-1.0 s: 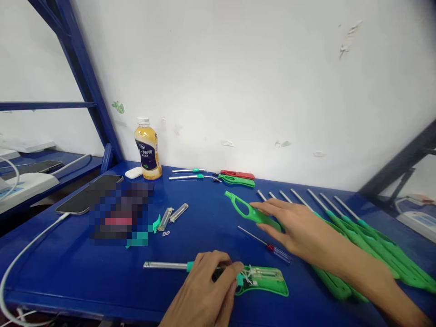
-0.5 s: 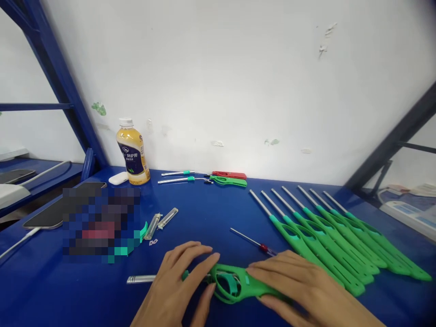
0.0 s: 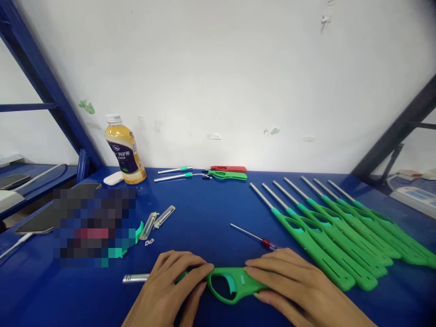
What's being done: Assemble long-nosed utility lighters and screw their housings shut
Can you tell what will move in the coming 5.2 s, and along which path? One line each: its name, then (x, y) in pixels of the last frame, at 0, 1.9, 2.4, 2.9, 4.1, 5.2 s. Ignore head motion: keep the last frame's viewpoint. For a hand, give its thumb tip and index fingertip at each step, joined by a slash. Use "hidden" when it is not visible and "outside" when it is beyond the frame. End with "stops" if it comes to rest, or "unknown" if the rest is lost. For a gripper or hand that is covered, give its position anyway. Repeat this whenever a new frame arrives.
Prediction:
green long-nosed lighter: (225, 283) (230, 300) (236, 297) (219, 284) stops
green housing cover: (242, 282) (251, 299) (257, 296) (237, 285) (240, 287) (240, 287)
left hand: (197, 277)/(217, 264) (184, 289)/(210, 274) (189, 305)/(217, 277) (173, 291)/(201, 272) (137, 232)/(146, 230) (140, 232)/(143, 236)

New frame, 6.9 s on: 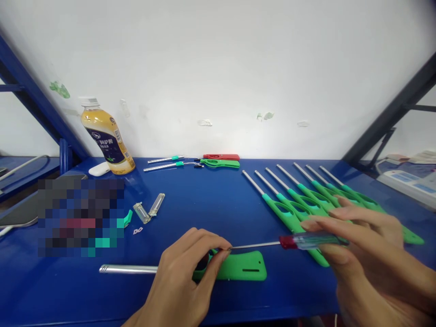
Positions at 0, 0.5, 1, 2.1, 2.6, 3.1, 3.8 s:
green long-nosed lighter: (203, 269) (203, 269) (203, 269) (186, 268) (190, 265) (187, 267) (185, 269)
green housing cover: (228, 267) (230, 267) (230, 267) (257, 271) (198, 258) (228, 263) (227, 264)
small screwdriver with red and clear handle: hidden hidden (289, 243) (314, 250) (287, 244) (279, 242) (271, 239)
left hand: (222, 247)/(232, 254) (219, 247)/(233, 255) (221, 248)/(233, 256) (253, 256)/(273, 245) (259, 254)/(273, 247) (244, 270)/(253, 260) (228, 275)/(249, 254)

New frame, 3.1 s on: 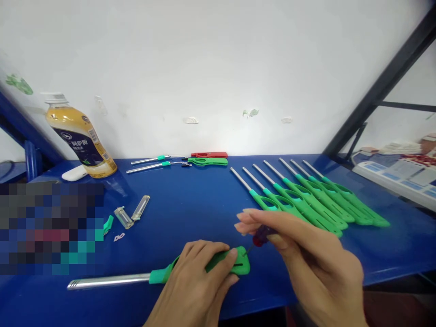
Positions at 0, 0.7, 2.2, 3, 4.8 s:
green long-nosed lighter: (174, 270) (172, 272) (172, 274) (171, 274) (245, 237)
green housing cover: (217, 262) (214, 263) (215, 263) (214, 264) (261, 258)
small screwdriver with red and clear handle: (259, 238) (251, 236) (252, 241) (250, 239) hidden
left hand: (230, 268)/(239, 257) (215, 274)/(236, 251) (220, 276)/(235, 253) (220, 275)/(235, 252) (241, 272)/(252, 247)
right hand: (264, 234)/(248, 212) (255, 232)/(246, 210) (263, 235)/(240, 215) (257, 234)/(248, 212) (268, 271)/(254, 242)

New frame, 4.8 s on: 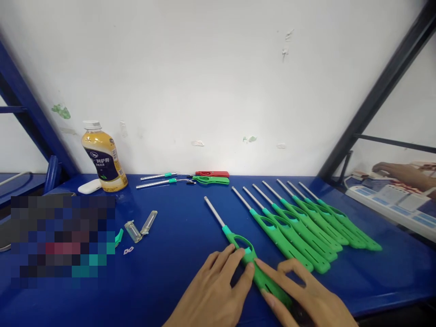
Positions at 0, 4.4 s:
green long-nosed lighter: (247, 255) (246, 236)
green housing half shell: (212, 181) (203, 238)
left hand: (243, 291)/(253, 265) (172, 270)/(194, 259)
right hand: (269, 290)/(255, 260) (176, 186)/(175, 177)

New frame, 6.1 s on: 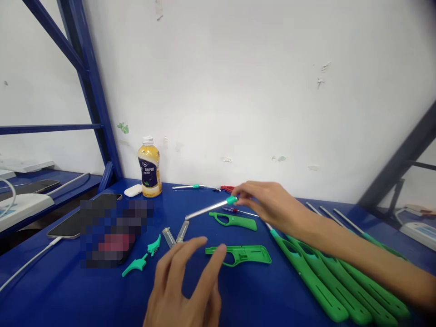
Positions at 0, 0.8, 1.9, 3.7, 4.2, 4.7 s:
green housing half shell: (242, 255) (242, 255) (242, 255) (242, 255) (248, 308) (247, 311)
metal nozzle tube with teal collar and wires: (223, 203) (237, 270) (232, 270) (205, 296) (192, 315) (193, 320)
left hand: (198, 269)/(222, 248) (214, 281)/(239, 251) (210, 281)/(236, 263) unknown
right hand: (236, 201)/(232, 196) (242, 269)/(237, 263) (263, 260)/(253, 264) (267, 302)/(262, 291) (264, 319)/(256, 313) (265, 323)/(253, 316)

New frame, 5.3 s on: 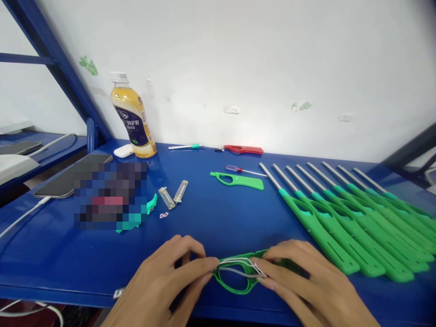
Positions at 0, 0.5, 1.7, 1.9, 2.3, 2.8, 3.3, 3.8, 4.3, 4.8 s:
green housing half shell: (249, 271) (249, 271) (251, 269) (251, 269) (250, 270) (253, 268) stops
metal nozzle tube with teal collar and wires: (187, 275) (188, 274) (187, 267) (187, 265) (186, 264) (188, 261) (195, 258) (192, 259) (192, 259) (188, 260)
left hand: (207, 265)/(228, 260) (203, 265)/(228, 261) (202, 263)/(213, 275) (200, 259)/(212, 274) (197, 265)/(217, 277) (195, 261)/(223, 260) (220, 258)/(234, 265) (222, 248)/(236, 256) (200, 232)/(211, 228) (149, 205)/(148, 196)
right hand: (268, 276)/(252, 268) (270, 277)/(252, 268) (274, 269)/(257, 270) (274, 270)/(256, 272) (273, 270)/(255, 271) (272, 275)/(260, 270) (270, 273)/(259, 271) (272, 275)/(259, 271) (278, 275)/(260, 273) (282, 284)/(259, 273)

